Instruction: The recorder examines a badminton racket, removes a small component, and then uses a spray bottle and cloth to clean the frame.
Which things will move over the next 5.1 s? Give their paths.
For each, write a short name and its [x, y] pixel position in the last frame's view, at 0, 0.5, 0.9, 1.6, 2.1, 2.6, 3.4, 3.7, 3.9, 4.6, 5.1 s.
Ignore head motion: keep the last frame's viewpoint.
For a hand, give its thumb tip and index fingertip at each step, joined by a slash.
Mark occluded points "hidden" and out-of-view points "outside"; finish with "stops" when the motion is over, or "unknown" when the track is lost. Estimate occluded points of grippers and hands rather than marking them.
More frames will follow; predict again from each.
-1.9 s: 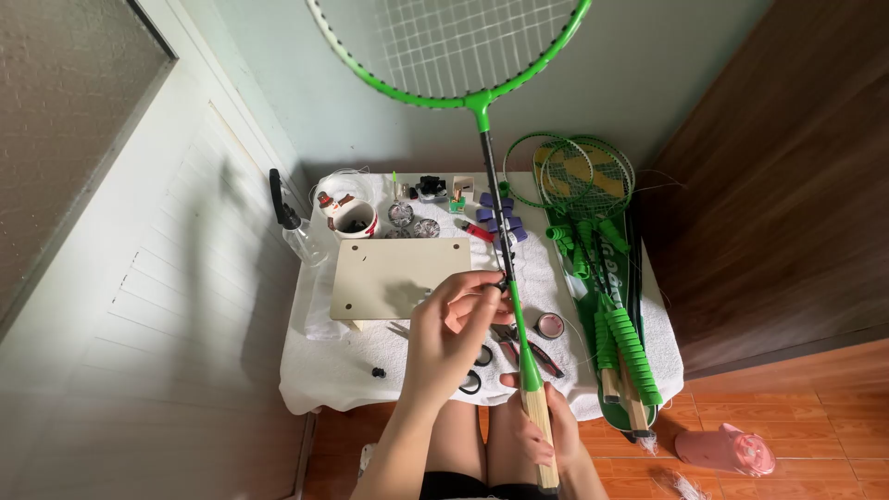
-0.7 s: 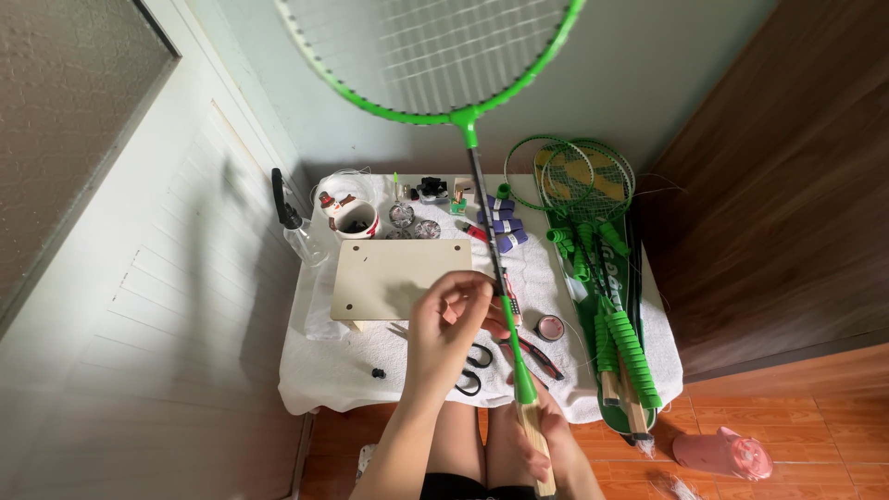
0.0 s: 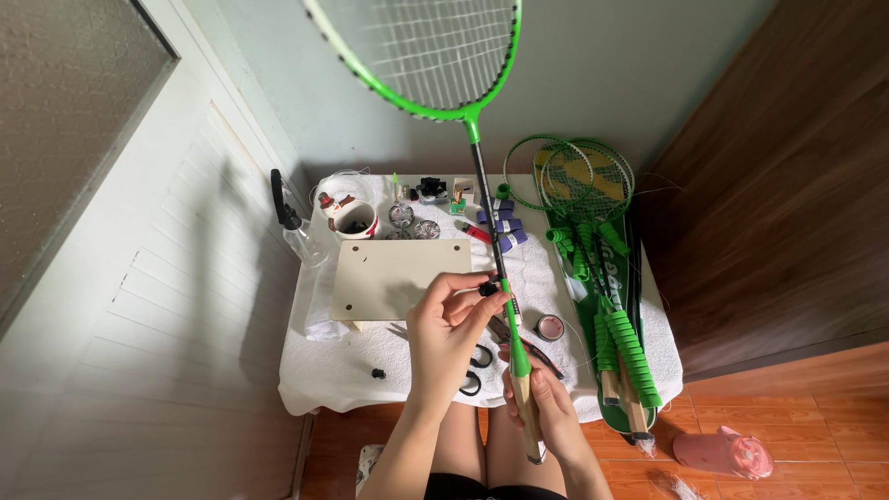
green badminton racket with bare wooden handle: [485, 187] [463, 204] [455, 201] [450, 204] [482, 191] [494, 188] [468, 202] [450, 210] [445, 211] [495, 195] [489, 197]
left hand: [497, 299]/[487, 282] [490, 290]/[481, 287] [484, 285]/[480, 273] [478, 289]/[473, 275] [480, 286]/[486, 276] [493, 301]/[486, 282] [490, 294]/[490, 269] [479, 291]/[454, 269] [469, 299]/[459, 293] [382, 330]/[377, 325] [380, 366]/[375, 363]
right hand: [537, 370]/[505, 352] [511, 383]/[514, 352] [520, 360]/[524, 332] [521, 366]/[509, 342] [536, 369]/[500, 363] [539, 369]/[503, 354] [528, 371]/[517, 346] [522, 372]/[521, 343] [521, 371]/[522, 344] [544, 365]/[547, 338] [539, 366]/[539, 340]

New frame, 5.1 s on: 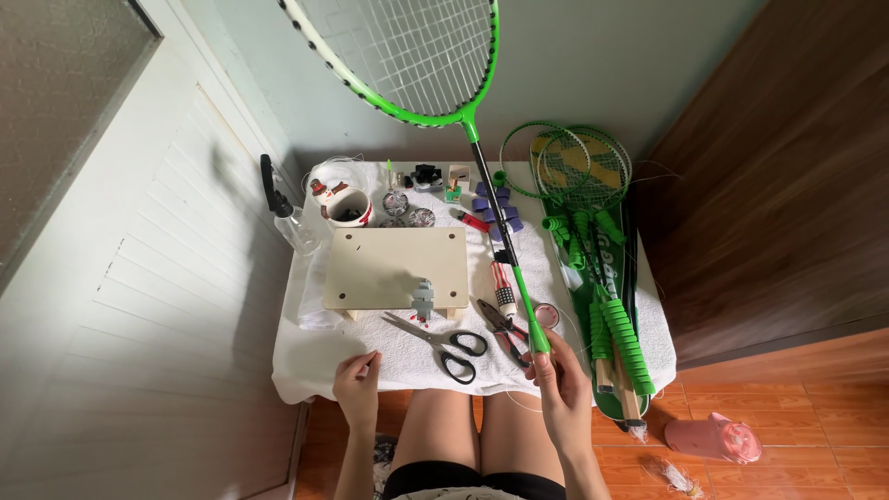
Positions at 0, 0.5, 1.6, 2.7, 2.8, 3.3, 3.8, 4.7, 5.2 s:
green badminton racket with bare wooden handle: [489, 185] [502, 173] [513, 168] [501, 168] [497, 170] [451, 194] [478, 190] [469, 189] [457, 199]
left hand: [378, 356]/[372, 353] [383, 355]/[374, 343] [383, 327]/[379, 321] [383, 340]/[380, 338] [371, 338]/[368, 330] [473, 289]/[454, 252] [487, 296]/[493, 272] [493, 289]/[489, 270] [489, 287]/[486, 279]
right hand: [538, 356]/[538, 330] [541, 352]/[537, 327] [533, 356]/[512, 331] [527, 357]/[504, 334] [528, 357]/[504, 335] [515, 371]/[491, 351] [531, 378]/[489, 370] [519, 370]/[528, 337] [530, 370]/[538, 342]

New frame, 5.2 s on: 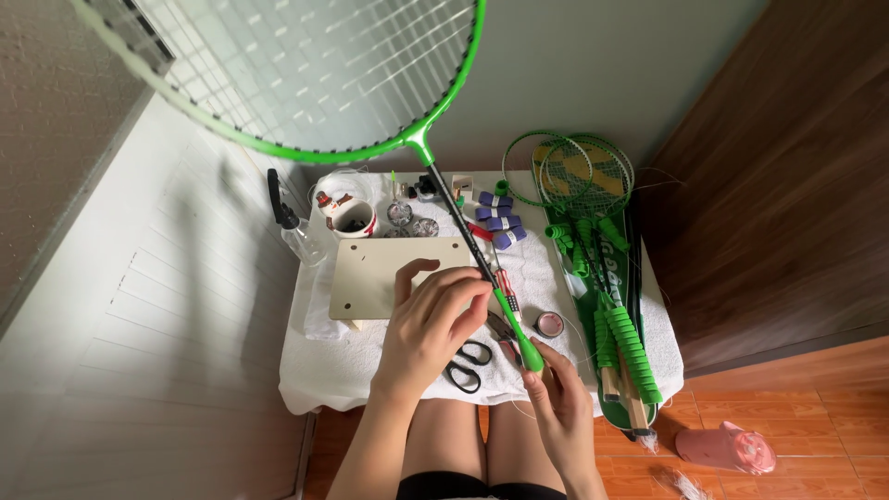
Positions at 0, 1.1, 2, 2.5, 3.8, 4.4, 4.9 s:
green badminton racket with bare wooden handle: [454, 207] [430, 210] [462, 191] [448, 198] [497, 177] [454, 194] [454, 194]
left hand: [483, 293]/[480, 284] [467, 292]/[461, 284] [492, 281]/[484, 273] [487, 282]/[479, 277] [494, 285]/[486, 278] [483, 272]/[478, 275] [488, 279]/[477, 270]

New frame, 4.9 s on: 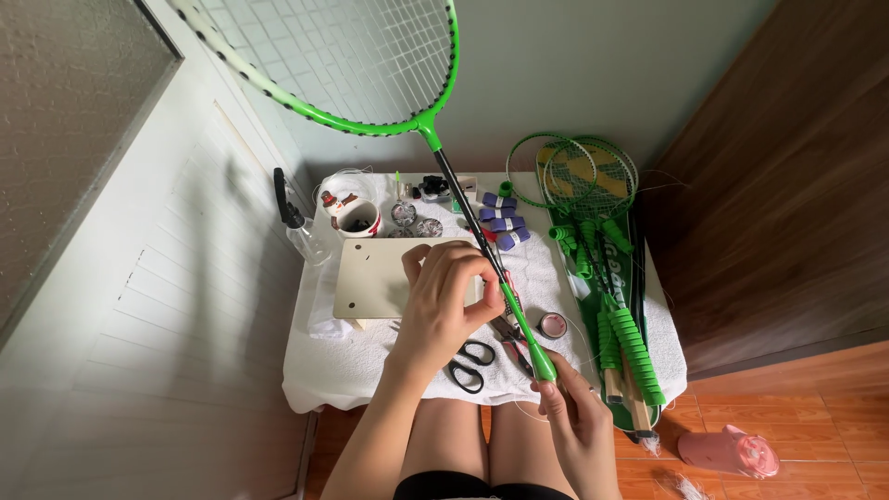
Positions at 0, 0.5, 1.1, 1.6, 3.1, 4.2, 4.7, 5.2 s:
green badminton racket with bare wooden handle: [461, 196] [450, 199] [457, 194] [444, 204] [495, 177] [470, 191] [493, 197] [510, 193]
left hand: [496, 280]/[486, 271] [490, 292]/[479, 276] [485, 281]/[484, 269] [485, 284]/[478, 279] [503, 324]/[506, 311] [486, 331]/[496, 318] [479, 335]/[481, 312] [494, 342]/[507, 335]
right hand: [545, 386]/[549, 354] [545, 384]/[549, 353] [553, 382]/[561, 350] [555, 382]/[566, 353] [507, 273]/[503, 262] [497, 281]/[490, 265] [488, 284]/[493, 275] [506, 284]/[507, 275]

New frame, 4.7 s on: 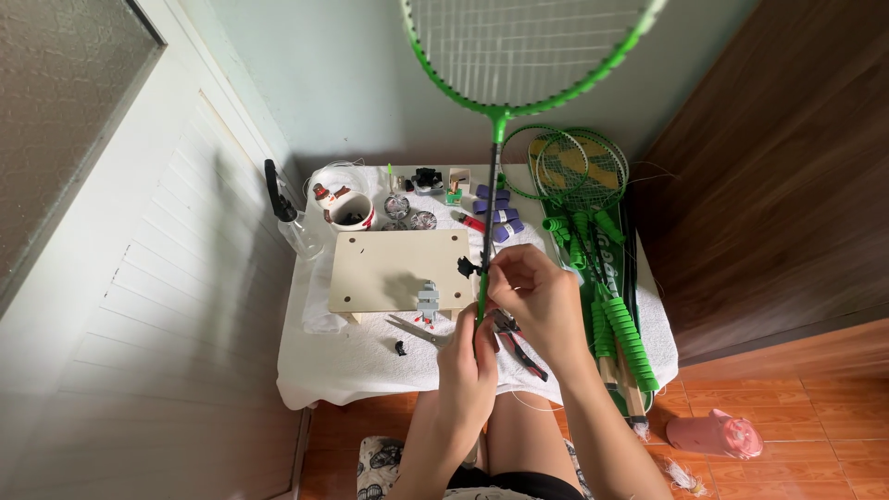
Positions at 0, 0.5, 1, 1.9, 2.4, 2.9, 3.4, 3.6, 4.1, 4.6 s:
green badminton racket with bare wooden handle: [493, 187] [512, 183] [500, 182] [506, 186] [498, 180] [505, 182] [485, 181] [468, 181] [322, 170] [318, 173]
left hand: [481, 327]/[483, 303] [497, 333]/[510, 326] [494, 330]/[505, 320] [495, 329]/[500, 319] [485, 334]/[514, 336] [499, 334]/[512, 325] [490, 326]/[508, 316] [478, 330]/[494, 320] [377, 321]/[395, 305] [367, 322]/[388, 309]
right hand: [491, 275]/[495, 266] [509, 274]/[510, 265] [507, 269]/[499, 268] [505, 274]/[503, 274] [514, 270]/[503, 277] [519, 277]/[511, 276] [529, 293]/[517, 302] [525, 295]/[514, 302] [412, 350]/[405, 336] [393, 349]/[396, 353]

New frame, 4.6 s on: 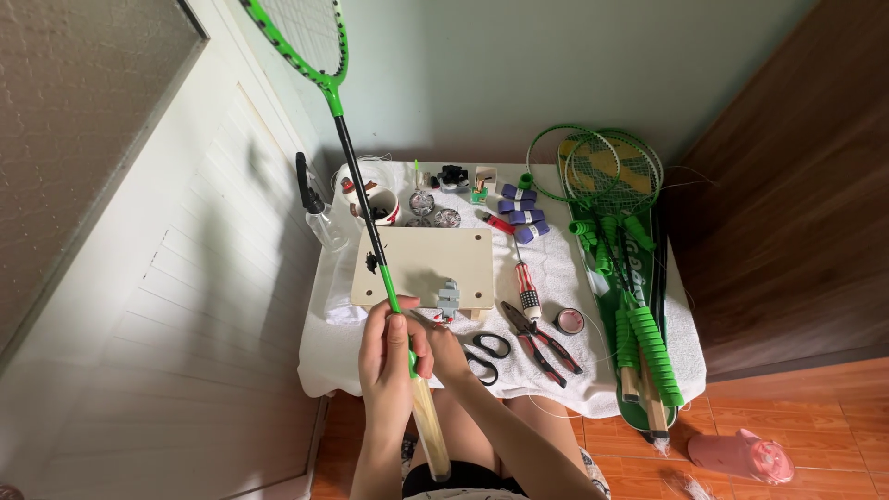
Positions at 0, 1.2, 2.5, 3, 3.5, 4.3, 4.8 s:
green badminton racket with bare wooden handle: [354, 167] [384, 170] [503, 168] [508, 170] [533, 170] [518, 176] [500, 178]
left hand: [396, 318]/[417, 305] [424, 322]/[446, 312] [505, 326]/[525, 321] [523, 334]/[539, 326] [526, 301]/[521, 257] [529, 289]/[521, 266] [525, 279]/[514, 266]
right hand: [415, 345]/[418, 349] [454, 350]/[449, 337] [575, 317]/[574, 289] [551, 407]/[529, 345] [573, 401]/[515, 396] [552, 402]/[524, 374] [529, 384]/[551, 345]

